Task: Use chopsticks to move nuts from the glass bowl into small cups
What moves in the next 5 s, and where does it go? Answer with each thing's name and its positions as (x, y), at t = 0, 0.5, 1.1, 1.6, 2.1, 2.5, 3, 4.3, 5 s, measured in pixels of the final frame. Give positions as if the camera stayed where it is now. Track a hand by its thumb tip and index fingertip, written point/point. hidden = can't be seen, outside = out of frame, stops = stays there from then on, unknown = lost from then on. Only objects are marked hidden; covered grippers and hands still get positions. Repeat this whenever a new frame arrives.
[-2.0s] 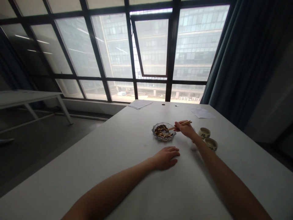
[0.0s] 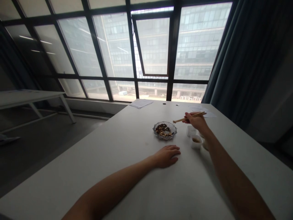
wooden chopsticks: (190, 117) (208, 122) (203, 114) (177, 126) (177, 126) (201, 114) (206, 117) (179, 126) (176, 127)
small tan nut: (174, 122) (195, 136) hidden hidden hidden hidden hidden hidden hidden
small brown nut: hidden hidden hidden hidden hidden (185, 120) (192, 126) hidden hidden
right hand: (184, 113)/(185, 117) (198, 119)/(205, 120) (194, 109)/(197, 113) (172, 123)/(175, 128) (173, 121)/(175, 127) (194, 109)/(196, 114) (199, 114)/(201, 116) (172, 121)/(174, 127) (173, 123)/(176, 130)

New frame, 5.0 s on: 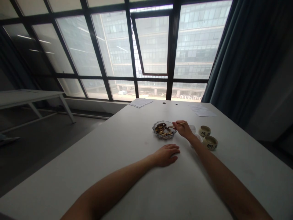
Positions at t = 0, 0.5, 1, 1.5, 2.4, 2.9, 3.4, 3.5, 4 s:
wooden chopsticks: (176, 126) (192, 115) (202, 116) (179, 122) (177, 125) (207, 111) (223, 122) (222, 122) (210, 110)
small brown nut: hidden (177, 118) (190, 125) hidden hidden hidden hidden hidden hidden
small dark nut: hidden hidden hidden hidden hidden (185, 117) (211, 138) hidden hidden
right hand: (172, 122)/(175, 129) (185, 109)/(187, 115) (196, 112)/(198, 116) (173, 118)/(175, 123) (172, 121)/(174, 127) (200, 106)/(201, 109) (209, 120)/(218, 118) (208, 122)/(216, 119) (200, 106)/(202, 108)

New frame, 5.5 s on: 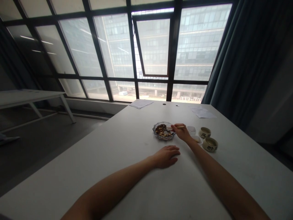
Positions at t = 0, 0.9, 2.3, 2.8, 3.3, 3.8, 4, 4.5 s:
wooden chopsticks: (174, 128) (176, 128) (176, 128) (181, 123) (230, 120) (220, 124) (223, 116) (181, 120)
small dark nut: hidden hidden hidden (169, 125) (209, 133) hidden hidden hidden
right hand: (171, 125)/(172, 130) (172, 123)/(174, 129) (172, 124)/(173, 130) (177, 116)/(177, 123) (219, 114)/(222, 119) (209, 121)/(214, 122) (212, 111)/(215, 114) (177, 116)/(177, 121)

